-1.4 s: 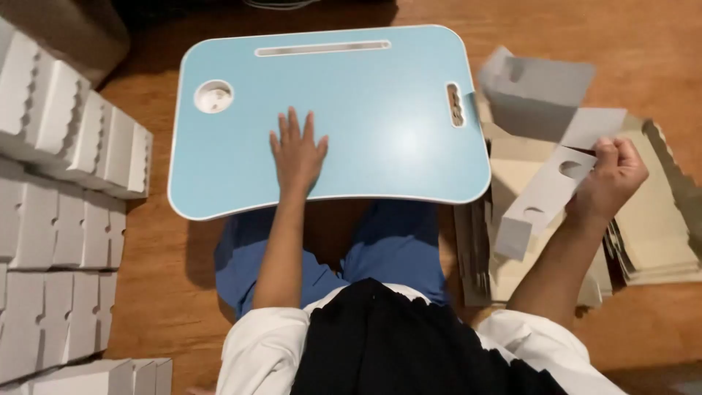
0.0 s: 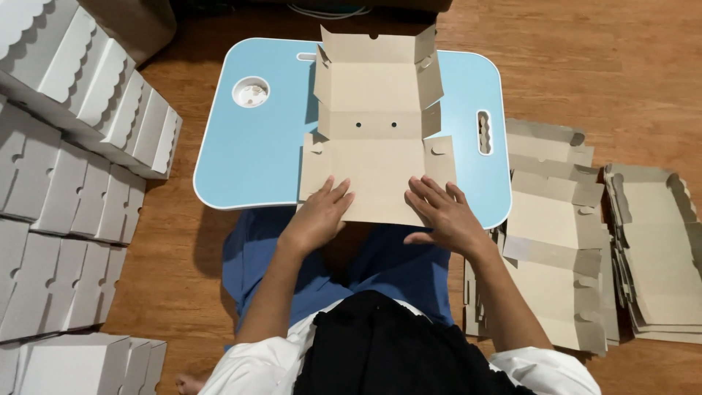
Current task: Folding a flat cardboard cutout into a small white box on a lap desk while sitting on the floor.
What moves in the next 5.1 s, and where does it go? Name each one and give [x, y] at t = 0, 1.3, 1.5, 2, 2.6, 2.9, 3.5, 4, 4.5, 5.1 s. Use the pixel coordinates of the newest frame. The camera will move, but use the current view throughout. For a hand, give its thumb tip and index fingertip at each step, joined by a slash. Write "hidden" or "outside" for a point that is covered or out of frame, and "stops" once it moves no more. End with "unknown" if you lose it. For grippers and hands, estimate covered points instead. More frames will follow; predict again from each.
white and tan cardboard box cutout: [377, 129] [390, 117] [392, 118] [388, 117] [389, 128] [389, 135] [397, 139] [412, 140] [402, 132] [404, 130]
left hand: [339, 224]/[352, 198] [382, 223]/[392, 184] [383, 223]/[394, 183] [349, 219]/[347, 173] [320, 205]/[335, 184] [325, 208]/[335, 193] [334, 210]/[335, 199] [336, 184]/[339, 179] [332, 139]/[337, 149] [338, 140]/[323, 130]
right hand: [404, 242]/[407, 195] [423, 183]/[424, 168] [406, 185]/[407, 170] [405, 226]/[393, 188] [425, 217]/[416, 198] [435, 218]/[423, 206] [448, 204]/[439, 194] [478, 168]/[468, 175] [485, 184]/[469, 171] [477, 145]/[485, 128]

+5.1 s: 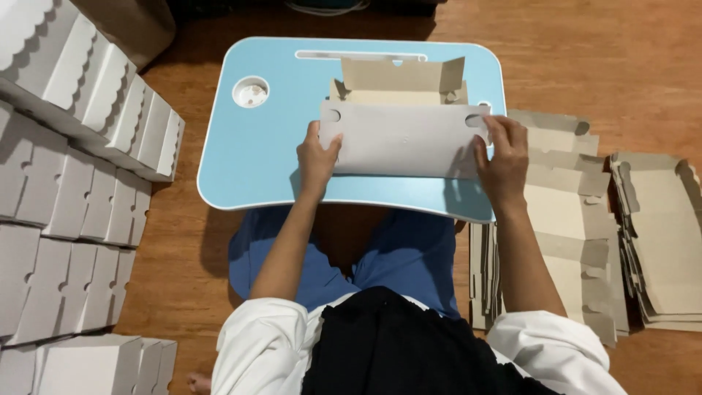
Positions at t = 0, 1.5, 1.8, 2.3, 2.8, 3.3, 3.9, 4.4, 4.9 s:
white and tan cardboard box cutout: [404, 123] [398, 123] [400, 131] [399, 136] [399, 147] [402, 154] [403, 153] [413, 150] [412, 150]
left hand: [338, 135]/[323, 125] [399, 157]/[394, 131] [403, 171]/[398, 143] [353, 119]/[346, 99] [367, 118]/[373, 104] [369, 126]/[375, 106] [377, 129]/[392, 117] [400, 139]/[402, 116] [397, 136]/[399, 112]
right hand: [478, 136]/[485, 117] [415, 129]/[424, 109] [397, 100]/[402, 68] [407, 99]/[403, 79] [404, 109]/[404, 114] [456, 114]/[446, 105] [453, 138]/[444, 131] [402, 137]/[412, 117] [400, 135]/[407, 114]

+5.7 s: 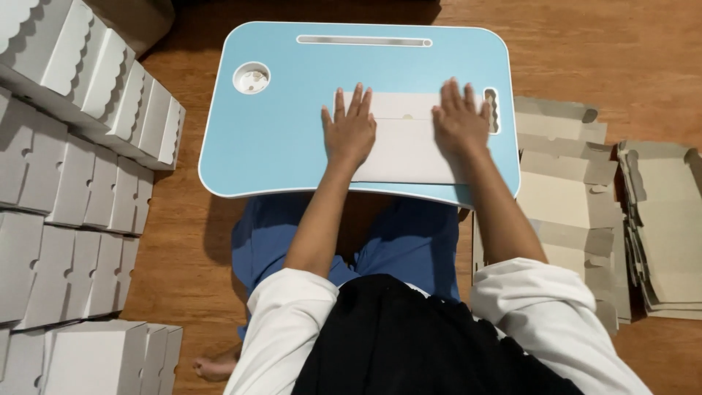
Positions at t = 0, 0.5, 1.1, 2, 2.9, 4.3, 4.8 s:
white and tan cardboard box cutout: [408, 137] [408, 139] [402, 138] [403, 142] [389, 150] [382, 122] [389, 105]
left hand: [369, 116]/[368, 92] [366, 116]/[364, 93] [351, 117]/[346, 94] [351, 123]/[343, 100] [336, 171]/[317, 134] [335, 195]/[343, 163] [331, 181]/[332, 185]
right hand: [436, 106]/[445, 84] [443, 107]/[460, 88] [433, 120]/[445, 100] [444, 127]/[460, 105] [448, 159]/[463, 136] [450, 211]/[459, 157] [463, 177]/[456, 178]

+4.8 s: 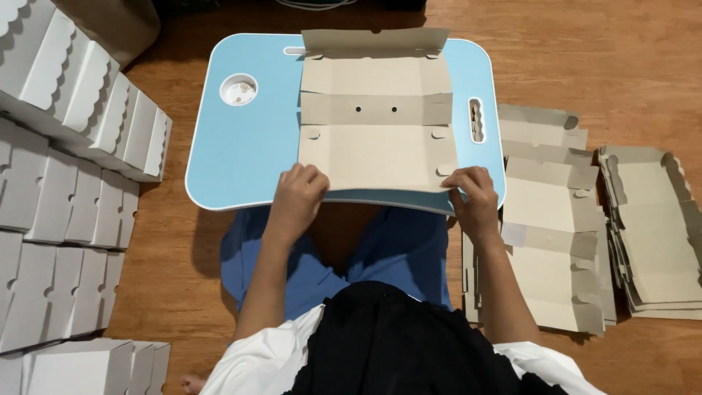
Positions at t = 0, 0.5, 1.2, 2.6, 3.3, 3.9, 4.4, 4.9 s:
white and tan cardboard box cutout: [376, 114] [378, 118] [378, 117] [364, 126] [372, 132] [370, 131] [373, 134] [373, 139]
left hand: [319, 190]/[321, 194] [384, 218]/[402, 190] [391, 221]/[400, 187] [388, 224]/[402, 202] [401, 224]/[415, 206] [403, 222]/[414, 208] [403, 226]/[413, 215] [402, 231]/[414, 220]
right hand: [450, 184]/[443, 185] [463, 202]/[454, 179] [391, 207]/[409, 172] [413, 170]/[410, 153] [438, 98]/[462, 79] [433, 102]/[441, 73] [450, 68]/[476, 53] [446, 56]/[452, 61]

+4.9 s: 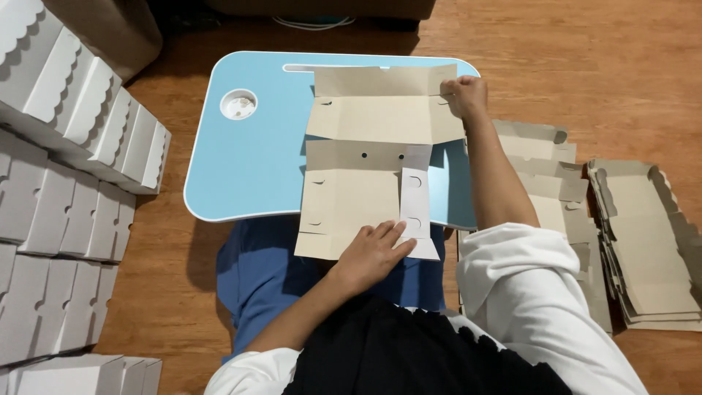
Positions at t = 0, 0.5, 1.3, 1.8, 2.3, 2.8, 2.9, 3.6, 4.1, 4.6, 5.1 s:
white and tan cardboard box cutout: [373, 160] [376, 159] [359, 137] [357, 136] [367, 137] [362, 137] [367, 137] [370, 135] [371, 137] [373, 147] [373, 149]
left hand: [403, 252]/[415, 241] [394, 251]/[412, 241] [405, 217]/[409, 209] [290, 196]/[277, 186] [361, 220]/[340, 186] [328, 203]/[318, 174] [345, 203]/[335, 174] [375, 165]/[349, 138] [397, 173]/[390, 145] [401, 192]/[403, 170] [397, 197]/[400, 176]
right hand: [442, 80]/[448, 84] [451, 86]/[454, 82] [403, 150]/[415, 130] [389, 163]/[402, 144] [390, 163]/[404, 145] [390, 165]/[403, 145] [390, 165]/[403, 146] [390, 164]/[403, 147] [393, 169]/[401, 149] [439, 111]/[445, 98] [433, 88]/[436, 71]

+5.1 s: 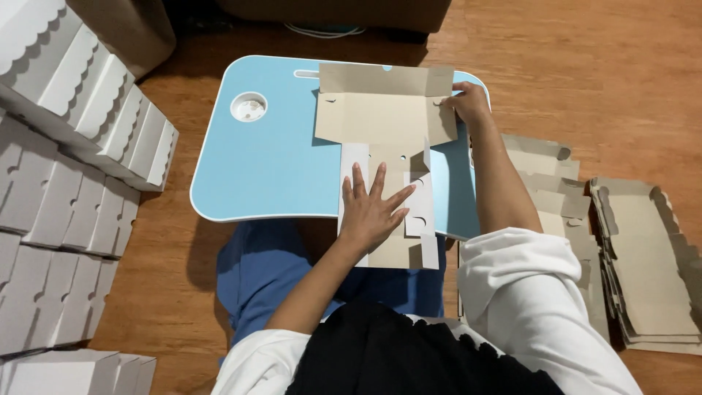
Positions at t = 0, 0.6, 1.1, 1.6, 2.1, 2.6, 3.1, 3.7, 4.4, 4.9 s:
white and tan cardboard box cutout: [385, 159] [385, 163] [387, 165] [389, 165] [392, 166] [383, 171] [389, 173] [387, 180] [383, 180] [380, 179]
left hand: [409, 209]/[413, 188] [408, 214]/[412, 185] [408, 214]/[413, 187] [411, 214]/[416, 187] [379, 169]/[372, 142] [365, 119]/[347, 97] [394, 154]/[380, 130] [396, 157]/[383, 134] [379, 106]/[365, 93] [369, 116]/[358, 96]
right hand: [446, 102]/[449, 86] [450, 86]/[456, 92] [449, 92]/[454, 91] [424, 97]/[418, 102] [390, 127]/[409, 111] [376, 134]/[395, 115] [404, 110]/[404, 108] [391, 120]/[398, 109] [380, 118]/[398, 102] [376, 117]/[400, 97]

